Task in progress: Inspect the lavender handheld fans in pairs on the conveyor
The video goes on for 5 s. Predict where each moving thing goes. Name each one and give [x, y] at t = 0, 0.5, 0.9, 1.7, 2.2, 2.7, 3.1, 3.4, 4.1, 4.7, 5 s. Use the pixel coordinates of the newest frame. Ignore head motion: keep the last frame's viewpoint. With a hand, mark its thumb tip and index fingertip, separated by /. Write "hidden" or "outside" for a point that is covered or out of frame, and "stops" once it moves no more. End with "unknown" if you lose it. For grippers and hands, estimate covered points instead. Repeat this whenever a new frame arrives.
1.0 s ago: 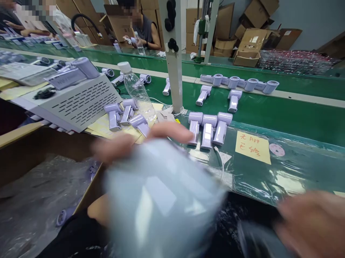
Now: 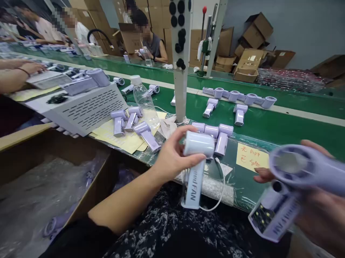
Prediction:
light blue handheld fan: [195, 163] [219, 182] [210, 189] [301, 159] [307, 160] [318, 163] [337, 167] [337, 167] hidden hidden hidden
lavender handheld fan: [291, 185] [262, 185] [253, 205] [316, 163] hidden hidden hidden hidden hidden hidden hidden
lavender handheld fan: [210, 108] [210, 108] [210, 108] [210, 108] [210, 108] [209, 101] [194, 137] [181, 138] [164, 139] [160, 144] [141, 132]
lavender handheld fan: [240, 114] [240, 114] [240, 114] [240, 114] [234, 99] [205, 95] [207, 137] [194, 133] [184, 132] [188, 134] [165, 126]
white charging cable: [217, 204] [217, 204] [217, 204] [217, 204] [217, 204] [217, 204] [217, 204] [201, 215] [191, 218] [192, 216] [193, 221]
left hand: [207, 158]/[197, 132] [221, 194]/[223, 164] [207, 189]/[209, 190] [226, 166]/[228, 152] [211, 159]/[207, 144] [184, 155]/[191, 150] [190, 139]/[203, 146] [167, 135]/[190, 137] [153, 128]/[182, 143] [149, 144]/[185, 153] [121, 131]/[160, 139]
right hand: [298, 181]/[298, 150] [234, 186]/[254, 157] [245, 207]/[256, 176] [292, 160]/[304, 150] [220, 111]/[222, 108] [223, 121]/[224, 123] [215, 159]/[219, 168] [202, 171]/[202, 173] [192, 176]/[189, 188] [200, 167]/[197, 187] [204, 171]/[208, 188]

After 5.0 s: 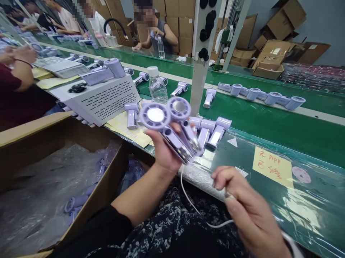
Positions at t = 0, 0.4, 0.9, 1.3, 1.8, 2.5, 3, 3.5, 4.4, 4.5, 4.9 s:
lavender handheld fan: [163, 129] [143, 158] [154, 158] [164, 172] [164, 165] [137, 168] [108, 181] [200, 139] [204, 149] [201, 149] [198, 144]
lavender handheld fan: [184, 123] [154, 150] [144, 155] [160, 173] [162, 170] [147, 170] [124, 169] [269, 165] [257, 167] [250, 166] [245, 163]
white charging cable: [208, 224] [219, 198] stops
off-white wiping cloth: [180, 124] [180, 124] [181, 137] [188, 155] [211, 133] [171, 148] [162, 121] stops
left hand: [143, 126]/[179, 136] [126, 155]/[156, 166] [144, 147]/[168, 169] [165, 156]/[180, 182] [156, 150]/[173, 178] [124, 160]/[147, 181] [101, 188]/[126, 175] [205, 153]/[205, 139] [212, 170]/[213, 150] [208, 162]/[208, 148] [204, 157]/[202, 152]
right hand: [225, 176]/[228, 195] [192, 129]/[189, 131] [175, 128]/[174, 134] [170, 154]/[167, 151] [200, 121]/[195, 133] [157, 144]/[161, 152] [160, 137]/[160, 111] [252, 167]/[243, 163] [242, 176]/[233, 168] [239, 173]/[231, 167] [236, 170]/[228, 166]

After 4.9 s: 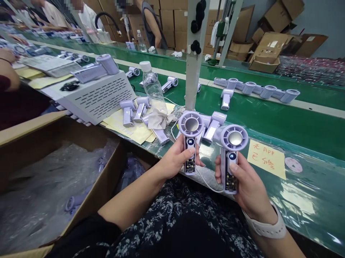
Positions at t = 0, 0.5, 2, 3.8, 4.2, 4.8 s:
lavender handheld fan: [190, 139] [199, 142] [211, 159] hidden [189, 133] outside
lavender handheld fan: [232, 154] [240, 159] [257, 175] hidden hidden outside
left hand: [196, 151]/[196, 147] [205, 152]/[202, 145] [207, 160]/[211, 151] unknown
right hand: [228, 162]/[221, 159] [231, 163]/[224, 161] [260, 162]/[246, 167] unknown

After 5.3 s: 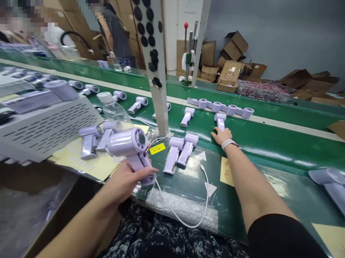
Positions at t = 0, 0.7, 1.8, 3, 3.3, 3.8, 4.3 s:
lavender handheld fan: [135, 152] [144, 166] [132, 169] [189, 222] [165, 171] [174, 170] [170, 171]
lavender handheld fan: [220, 120] [150, 167] [108, 180] [185, 181] [197, 185] [210, 190] [198, 183]
white charging cable: [190, 226] [194, 230] [139, 236] [181, 242] stops
left hand: [153, 164]/[147, 152] [131, 167]/[157, 161] [106, 166]/[148, 171] [174, 231]/[174, 191] [161, 178]/[167, 175] [183, 194]/[184, 168] [178, 193]/[179, 171]
right hand: [211, 130]/[214, 127] [198, 171]/[197, 172] [158, 198]/[162, 217] [188, 190]/[187, 166] [191, 196]/[194, 177] [210, 196]/[206, 184] [198, 190]/[197, 178]

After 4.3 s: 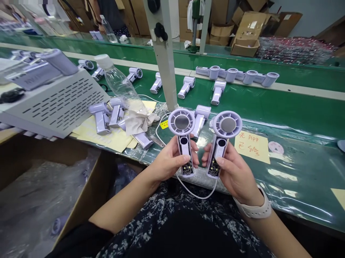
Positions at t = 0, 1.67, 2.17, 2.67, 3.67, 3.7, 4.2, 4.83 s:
lavender handheld fan: [183, 138] [169, 156] [73, 228] [66, 185] [83, 181] [83, 182] [78, 169] [131, 153]
lavender handheld fan: [222, 140] [202, 150] [104, 206] [91, 167] [100, 168] [101, 169] [97, 156] [150, 147]
off-white wiping cloth: [139, 121] [139, 121] [139, 121] [139, 121] [139, 121] [139, 121] [136, 126] [159, 183]
clear plastic bottle with white cap: [120, 86] [120, 86] [120, 86] [157, 156] [137, 74] [135, 72] [128, 79] [128, 79]
left hand: [193, 157]/[192, 139] [156, 150]/[184, 151] [32, 246]/[87, 224] [30, 189]/[89, 175] [58, 184]/[100, 172] [59, 185]/[100, 173] [41, 171]/[96, 167] [102, 144]/[146, 160]
right hand: [214, 155]/[212, 145] [199, 152]/[191, 143] [123, 107]/[135, 78] [146, 121]/[145, 143] [129, 86]/[138, 73] [127, 85]/[136, 67] [146, 120]/[146, 123] [154, 157]/[151, 166]

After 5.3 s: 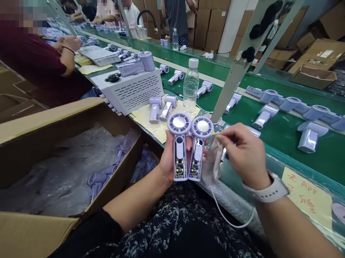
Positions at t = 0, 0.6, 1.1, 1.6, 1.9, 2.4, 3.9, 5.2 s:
lavender handheld fan: [180, 142] [210, 136] [285, 181] [250, 161] [258, 165] [268, 176] [336, 172] hidden
lavender handheld fan: [199, 143] [250, 152] [313, 207] [284, 188] [298, 191] [292, 190] [323, 187] hidden
lavender handheld fan: [310, 136] [310, 136] [310, 136] [310, 136] [310, 136] [310, 136] [310, 136] [306, 127]
lavender handheld fan: [265, 116] [265, 116] [265, 116] [265, 116] [265, 116] [265, 116] [265, 116] [282, 123]
off-white wiping cloth: [213, 159] [214, 138] stops
left hand: [171, 127]/[189, 150] [213, 146]/[216, 144] [284, 184]/[284, 170] [252, 164]/[251, 163] [257, 172]/[257, 158] [275, 185]/[260, 166] [331, 188]/[302, 144] [205, 143]/[208, 140]
right hand: [222, 134]/[221, 140] [243, 171]/[235, 156] [322, 227]/[304, 195] [300, 181]/[278, 189] [323, 196]/[299, 185] [303, 186]/[291, 170] [323, 216]/outside [283, 130]/[287, 131]

